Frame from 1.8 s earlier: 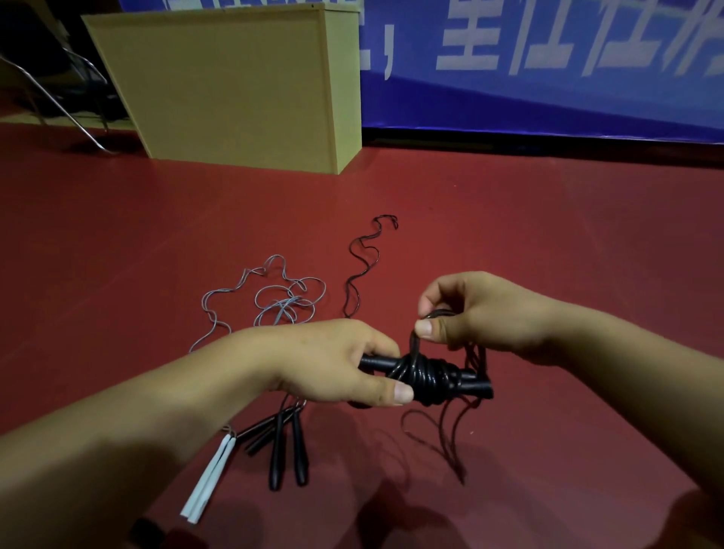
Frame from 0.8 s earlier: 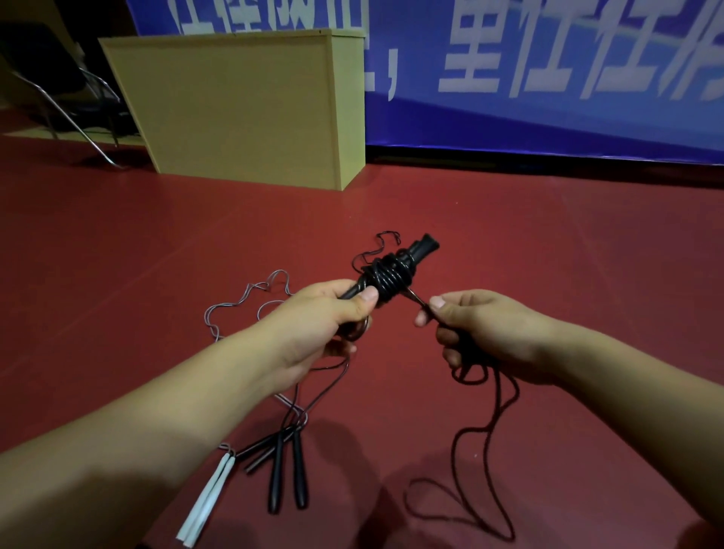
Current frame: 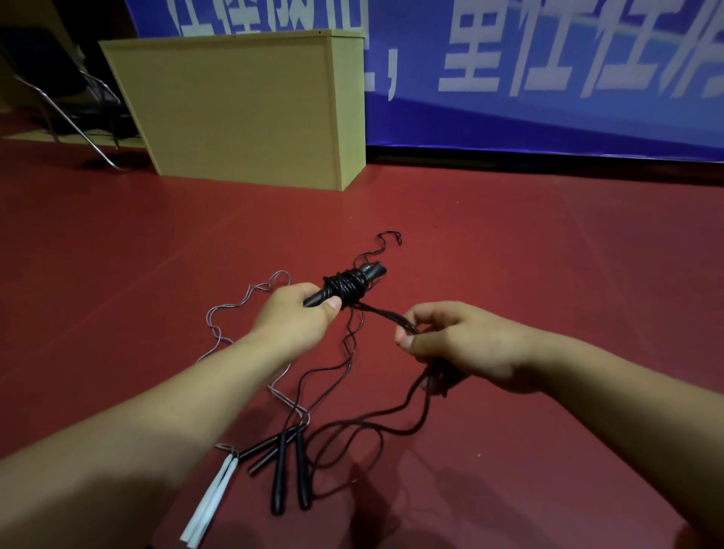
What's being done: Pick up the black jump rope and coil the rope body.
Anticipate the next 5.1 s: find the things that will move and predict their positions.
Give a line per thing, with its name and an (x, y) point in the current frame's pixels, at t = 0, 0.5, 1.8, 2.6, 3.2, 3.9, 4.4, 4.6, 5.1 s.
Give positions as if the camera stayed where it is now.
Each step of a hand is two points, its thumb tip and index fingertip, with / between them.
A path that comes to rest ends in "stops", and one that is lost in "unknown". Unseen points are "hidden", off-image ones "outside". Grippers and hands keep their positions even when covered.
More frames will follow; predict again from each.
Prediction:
black jump rope with slim handles: (346, 286) (364, 317) (383, 278) (336, 267) (342, 257) (328, 281) (392, 372) (423, 371) (443, 333)
left hand: (333, 296)/(331, 308) (349, 326)/(339, 326) (366, 293)/(365, 312) (326, 280)/(329, 296) (331, 273)/(334, 286) (317, 293)/(315, 307) (368, 381)/(359, 381) (391, 382)/(384, 383) (407, 351)/(399, 359)
right hand: (397, 341)/(398, 348) (410, 309)/(395, 314) (393, 312)/(390, 317) (402, 322)/(401, 331) (415, 326)/(410, 338) (396, 312)/(425, 330) (409, 312)/(409, 319) (426, 312)/(425, 310) (432, 318)/(431, 316)

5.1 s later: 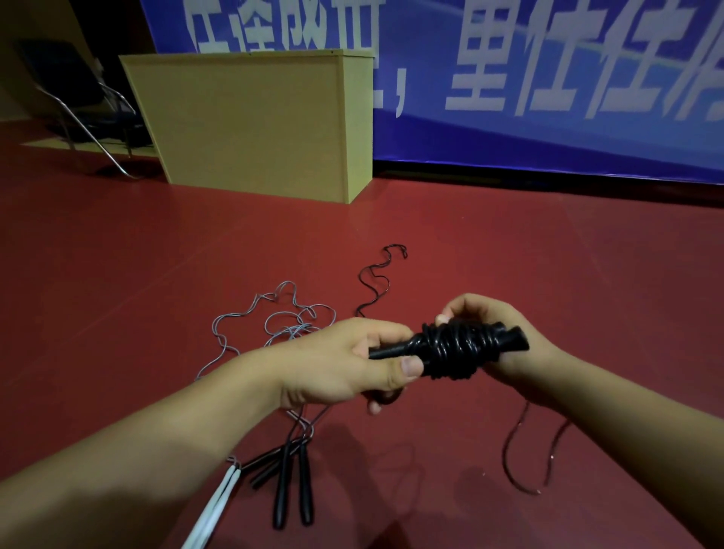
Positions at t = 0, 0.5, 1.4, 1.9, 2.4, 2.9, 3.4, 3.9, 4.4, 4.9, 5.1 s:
black jump rope with slim handles: (455, 349) (375, 281) (380, 328) (457, 359) (479, 327) (402, 285) (367, 294) (369, 309) (418, 399) (453, 356) (444, 303)
left hand: (420, 366)/(413, 374) (360, 299)/(362, 312) (361, 338)/(354, 332) (420, 374)/(416, 374) (441, 359)/(441, 356) (394, 313)/(378, 315) (352, 314)/(339, 318) (353, 327)/(341, 328) (392, 399)/(392, 395) (417, 365)/(415, 368) (409, 327)/(413, 328)
right hand: (442, 334)/(442, 332) (422, 318)/(416, 344) (400, 357)/(407, 368) (453, 303)/(466, 322) (435, 330)/(436, 331) (393, 337)/(397, 349) (389, 337)/(402, 365) (396, 350)/(408, 366) (414, 348)/(432, 354) (446, 348)/(446, 355) (437, 322)/(439, 343)

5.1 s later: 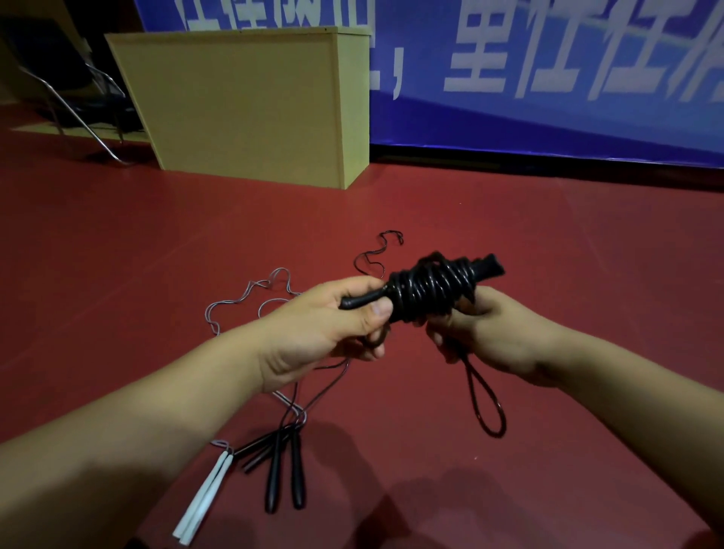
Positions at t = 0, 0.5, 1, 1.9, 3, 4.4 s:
black jump rope with slim handles: (430, 288) (404, 268) (372, 285) (366, 313) (433, 370) (366, 319)
left hand: (392, 312)/(398, 314) (381, 286)/(380, 299) (353, 292)/(347, 307) (349, 322)/(332, 323) (391, 368)/(397, 362) (361, 248)/(394, 290)
right hand: (423, 307)/(425, 329) (396, 325)/(387, 333) (387, 346)/(394, 358) (398, 346)/(416, 373) (411, 317)/(423, 322) (382, 293)/(393, 301)

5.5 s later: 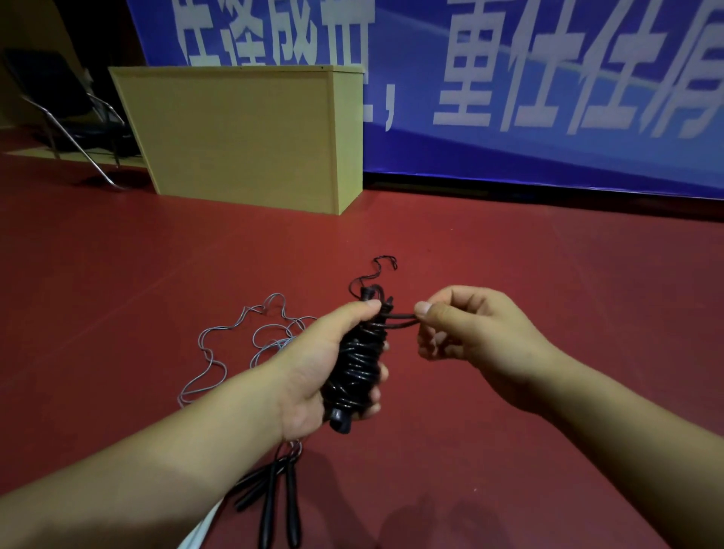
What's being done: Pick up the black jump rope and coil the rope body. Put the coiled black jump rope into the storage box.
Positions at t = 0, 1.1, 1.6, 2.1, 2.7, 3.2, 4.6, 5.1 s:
black jump rope with slim handles: (356, 362) (358, 382) (359, 379) (371, 373) (366, 373) (349, 361) outside outside
left hand: (385, 303)/(390, 348) (390, 341)/(401, 378) (382, 333)/(403, 380) (393, 324)/(414, 359) (388, 324)/(395, 343) (385, 308)/(385, 340) outside outside
right hand: (414, 307)/(425, 323) (397, 329)/(399, 298) (396, 325)/(389, 299) (400, 319)/(398, 322) (397, 311)/(407, 328) (398, 306)/(389, 300) outside outside

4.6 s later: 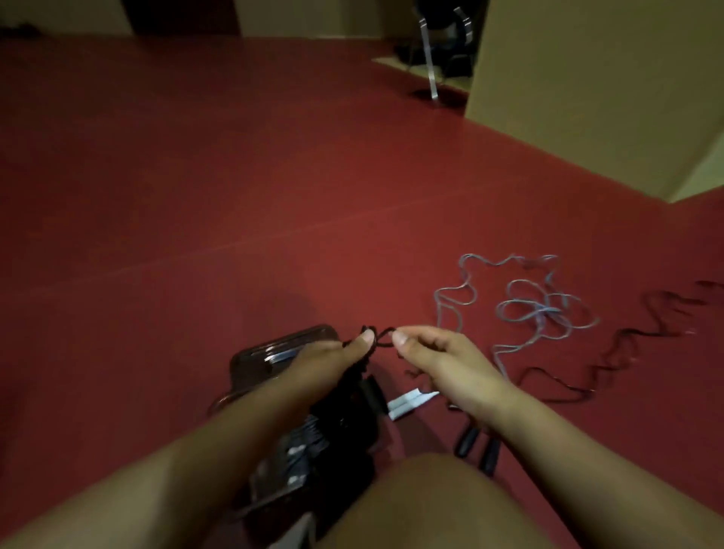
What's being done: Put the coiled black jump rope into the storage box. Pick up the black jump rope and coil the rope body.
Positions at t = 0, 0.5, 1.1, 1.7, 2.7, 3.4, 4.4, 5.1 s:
black jump rope with slim handles: (353, 379) (258, 462) (260, 445) hidden hidden hidden hidden hidden
black jump rope with thick handles: (481, 439) (481, 439) (481, 439) (481, 439) (677, 430) outside outside (653, 257)
left hand: (381, 334)/(371, 369) (260, 431)/(268, 437) (368, 393)/(363, 402) (492, 444)/(472, 445) (668, 457)/(686, 456) outside outside (620, 278)/(618, 282)
right hand: (394, 336)/(385, 342) (311, 414)/(315, 431) (417, 391)/(421, 408) (533, 454)/(536, 483) outside outside outside outside

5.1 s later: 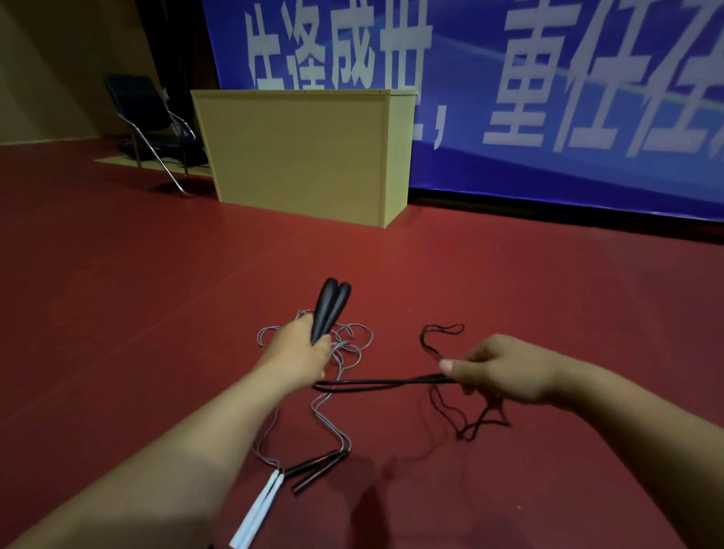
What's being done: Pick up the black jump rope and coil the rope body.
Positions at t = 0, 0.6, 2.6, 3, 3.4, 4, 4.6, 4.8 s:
black jump rope with thick handles: (327, 317) (399, 374) (375, 337) (363, 328) (368, 335) (391, 348) (437, 402) (443, 394)
left hand: (324, 333)/(325, 336) (393, 397)/(392, 395) (388, 356)/(395, 349) (376, 336)/(384, 341) (375, 346)/(376, 355) (392, 367)/(390, 376) (431, 428)/(427, 422) (445, 424)/(436, 418)
right hand: (438, 363)/(475, 394) (438, 314)/(446, 318) (424, 350)/(436, 374) (412, 367)/(412, 360) (420, 366)/(434, 375) (425, 350)/(429, 361) (422, 352)/(440, 361) (432, 337)/(439, 341)

